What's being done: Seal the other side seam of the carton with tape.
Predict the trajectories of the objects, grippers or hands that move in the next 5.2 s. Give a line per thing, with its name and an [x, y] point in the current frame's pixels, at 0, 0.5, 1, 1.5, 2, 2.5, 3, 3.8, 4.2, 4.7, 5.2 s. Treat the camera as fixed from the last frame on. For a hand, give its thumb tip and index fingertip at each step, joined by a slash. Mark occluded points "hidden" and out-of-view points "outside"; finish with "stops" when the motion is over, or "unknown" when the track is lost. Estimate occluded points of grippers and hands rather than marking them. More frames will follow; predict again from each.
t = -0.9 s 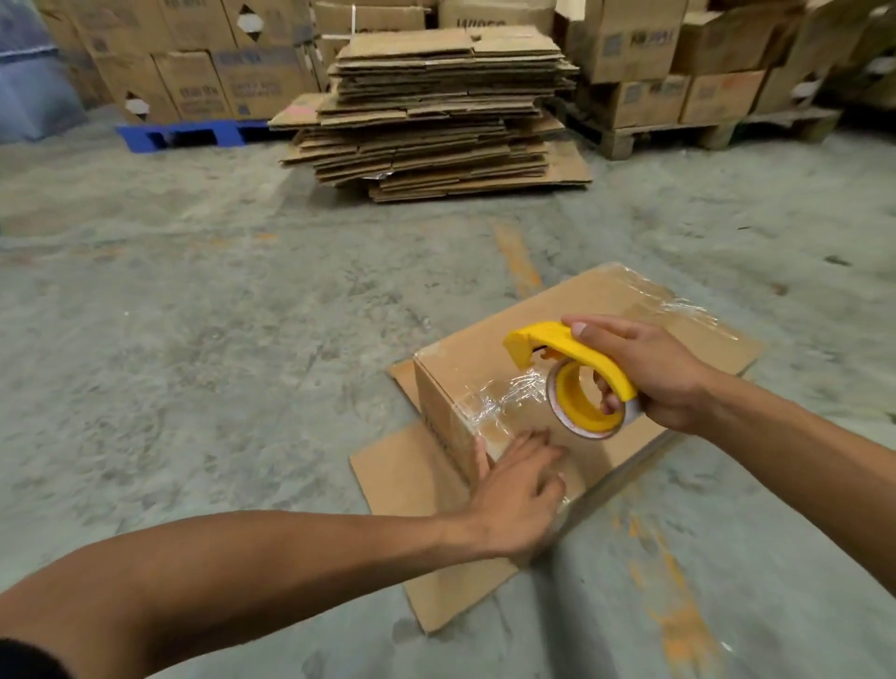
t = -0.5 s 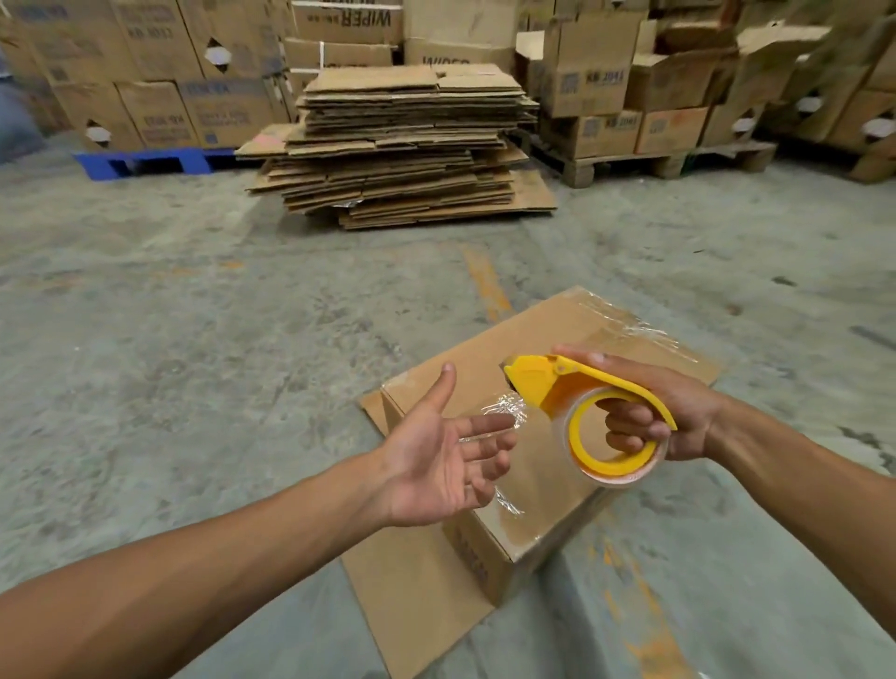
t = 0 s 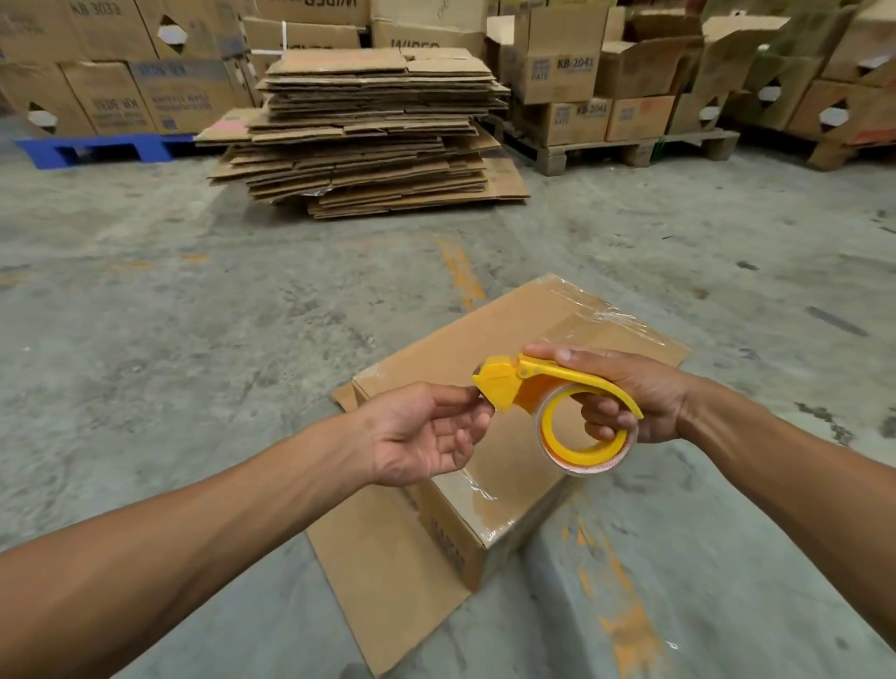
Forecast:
brown cardboard carton: [511, 413] [511, 413] [511, 413] [511, 413] [511, 413] [511, 413] [518, 401] [506, 375] [508, 379] [509, 374] [503, 380]
yellow tape dispenser: [567, 409] [510, 431] [476, 431] [451, 432] [448, 443] [452, 447] [549, 558] [497, 511] [569, 583] [558, 568] [543, 614]
left hand: [482, 399]/[491, 405] [405, 395]/[406, 399] [364, 338]/[368, 351] [354, 353]/[361, 362] [364, 370]/[372, 378] [366, 338]/[393, 343] [408, 407]/[430, 382] [466, 436]/[494, 409] [470, 437]/[497, 410] [492, 475]/[503, 416] [465, 496]/[490, 422]
right hand: [554, 355]/[519, 356] [498, 382]/[475, 378] [457, 387]/[449, 376] [437, 393]/[430, 385] [432, 407]/[428, 397] [437, 408]/[430, 401] [523, 510]/[512, 495] [485, 467]/[478, 451] [555, 530]/[542, 511] [525, 521]/[531, 538] [502, 568]/[497, 575]

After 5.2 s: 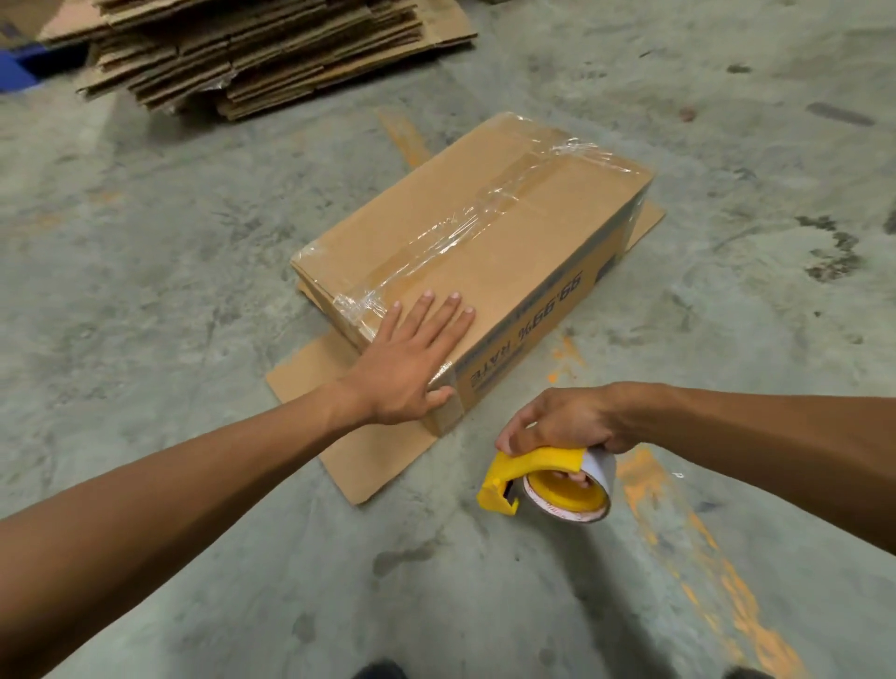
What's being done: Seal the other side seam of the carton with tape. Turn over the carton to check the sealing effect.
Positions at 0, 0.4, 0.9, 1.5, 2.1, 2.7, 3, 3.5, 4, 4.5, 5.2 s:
brown cardboard carton: [476, 258] [426, 292] [409, 292] [401, 286] [363, 256] [343, 259] [347, 259] [355, 283] [360, 290] [281, 220] [315, 248]
yellow tape dispenser: [552, 482] [454, 488] [450, 517] [462, 495] stops
left hand: [457, 388]/[468, 307] [312, 416]/[330, 347] [279, 397]/[279, 346] [277, 309]/[246, 296] [222, 285]/[173, 264] [211, 327]/[151, 307] [177, 300]/[134, 297] [150, 275]/[155, 260] [170, 267]/[124, 254] [180, 340]/[58, 298] [240, 394]/[138, 358]
right hand: [505, 449]/[502, 455] [489, 526]/[425, 513] [473, 524]/[420, 518] [528, 233]/[546, 198] [513, 201]/[545, 153] [512, 253]/[554, 186] [522, 199]/[560, 154] [537, 153]/[525, 146] [525, 153]/[538, 127] [498, 228]/[518, 152] [503, 305]/[524, 212]

